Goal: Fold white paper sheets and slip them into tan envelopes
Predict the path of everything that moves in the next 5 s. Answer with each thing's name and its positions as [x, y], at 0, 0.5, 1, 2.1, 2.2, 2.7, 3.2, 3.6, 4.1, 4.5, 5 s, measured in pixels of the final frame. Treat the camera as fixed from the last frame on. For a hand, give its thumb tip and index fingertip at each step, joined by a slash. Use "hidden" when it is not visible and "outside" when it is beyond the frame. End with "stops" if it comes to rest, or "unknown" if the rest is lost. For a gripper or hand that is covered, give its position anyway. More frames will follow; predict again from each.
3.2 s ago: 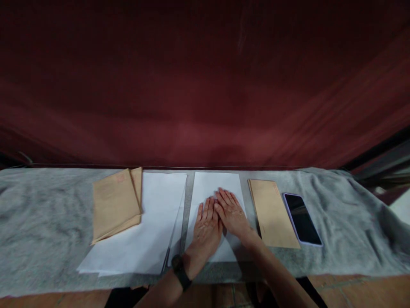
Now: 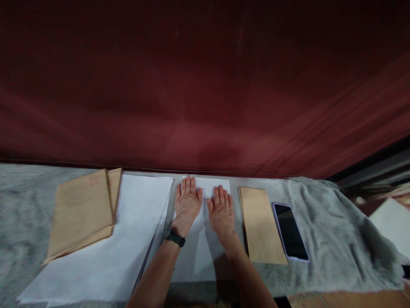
left hand: [198, 190]/[193, 179] [195, 196]/[188, 184] [205, 215]/[209, 197] [197, 235]/[191, 215] [195, 236]/[190, 215] [196, 250]/[201, 225] [197, 253]/[201, 230] [197, 249]/[195, 226] [195, 248]/[190, 224] [203, 262]/[208, 235] [202, 257]/[207, 232]
right hand: [210, 201]/[216, 188] [216, 203]/[224, 192] [211, 213]/[215, 197] [215, 228]/[222, 210] [216, 229]/[223, 210] [200, 252]/[204, 226] [204, 253]/[207, 227] [211, 248]/[214, 224] [216, 244]/[220, 221] [204, 252]/[207, 225] [204, 247]/[206, 224]

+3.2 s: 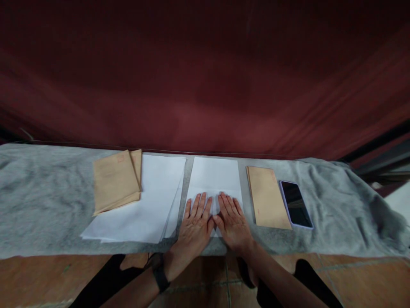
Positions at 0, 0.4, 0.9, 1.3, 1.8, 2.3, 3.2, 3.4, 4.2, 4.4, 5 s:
left hand: [208, 218]/[212, 200] [209, 215]/[206, 196] [207, 213]/[202, 195] [214, 224]/[218, 203] [213, 220]/[217, 201] [210, 210]/[210, 193] [208, 202]/[200, 186] [207, 201]/[199, 186] [213, 200]/[215, 186] [211, 196]/[211, 183] [206, 189]/[199, 176]
right hand: [215, 217]/[217, 198] [221, 214]/[223, 195] [225, 211]/[229, 193] [215, 215]/[217, 195] [215, 213]/[216, 195] [218, 210]/[219, 193] [223, 206]/[230, 190] [225, 205]/[232, 189] [217, 198]/[217, 186] [219, 196]/[219, 184] [227, 189]/[231, 178]

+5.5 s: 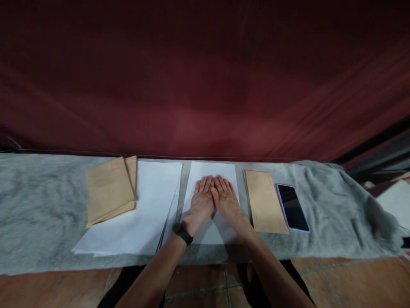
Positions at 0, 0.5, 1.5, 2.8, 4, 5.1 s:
left hand: [213, 193]/[215, 181] [210, 184]/[206, 172] [212, 177]/[211, 167] [209, 175]/[209, 166] [201, 173]/[194, 164] unknown
right hand: [215, 190]/[215, 180] [221, 186]/[227, 176] [218, 178]/[220, 170] [212, 172]/[213, 165] [221, 175]/[231, 168] [233, 189]/[237, 179]

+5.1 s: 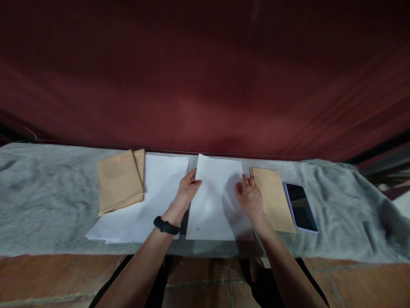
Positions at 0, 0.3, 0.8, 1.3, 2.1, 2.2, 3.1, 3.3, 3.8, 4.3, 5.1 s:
white paper sheet: [216, 188] [215, 186] [219, 184] [222, 162] [216, 193] [216, 193] [219, 195] stops
right hand: [240, 185]/[243, 176] [240, 184]/[243, 176] [244, 178]/[247, 164] [255, 175]/[251, 173] [233, 196]/[226, 192] [225, 198]/[218, 190] [224, 199]/[218, 190] [219, 209]/[220, 195] [221, 219]/[223, 201] [233, 214]/[240, 199] [221, 215]/[222, 198]

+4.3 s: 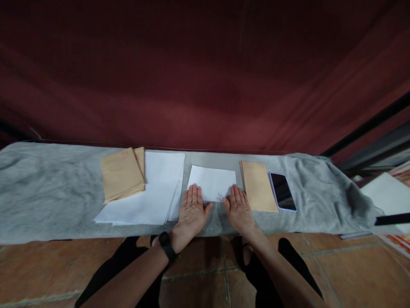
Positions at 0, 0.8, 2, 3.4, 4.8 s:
left hand: [209, 204]/[199, 188] [214, 208]/[216, 192] [212, 205]/[215, 192] [197, 200]/[193, 187] [209, 203]/[211, 189]
right hand: [225, 200]/[232, 189] [215, 201]/[215, 187] [215, 196]/[215, 186] [220, 206]/[223, 191] [215, 202]/[214, 190]

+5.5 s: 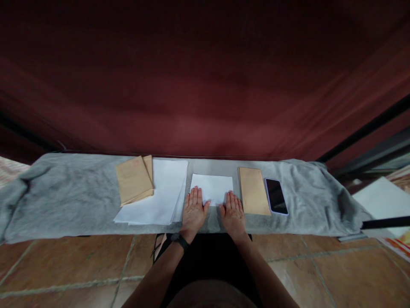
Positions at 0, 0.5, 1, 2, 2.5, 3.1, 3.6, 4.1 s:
left hand: [207, 202]/[200, 190] [207, 199]/[203, 188] [209, 194]/[211, 183] [204, 189]/[198, 179] [201, 190]/[196, 181] [209, 186]/[211, 177] [208, 185]/[207, 175] [204, 187]/[200, 177]
right hand: [222, 207]/[228, 193] [217, 201]/[217, 189] [212, 193]/[211, 184] [221, 192]/[228, 182] [222, 195]/[228, 185] [211, 185]/[211, 178] [214, 185]/[216, 177] [219, 187]/[224, 178]

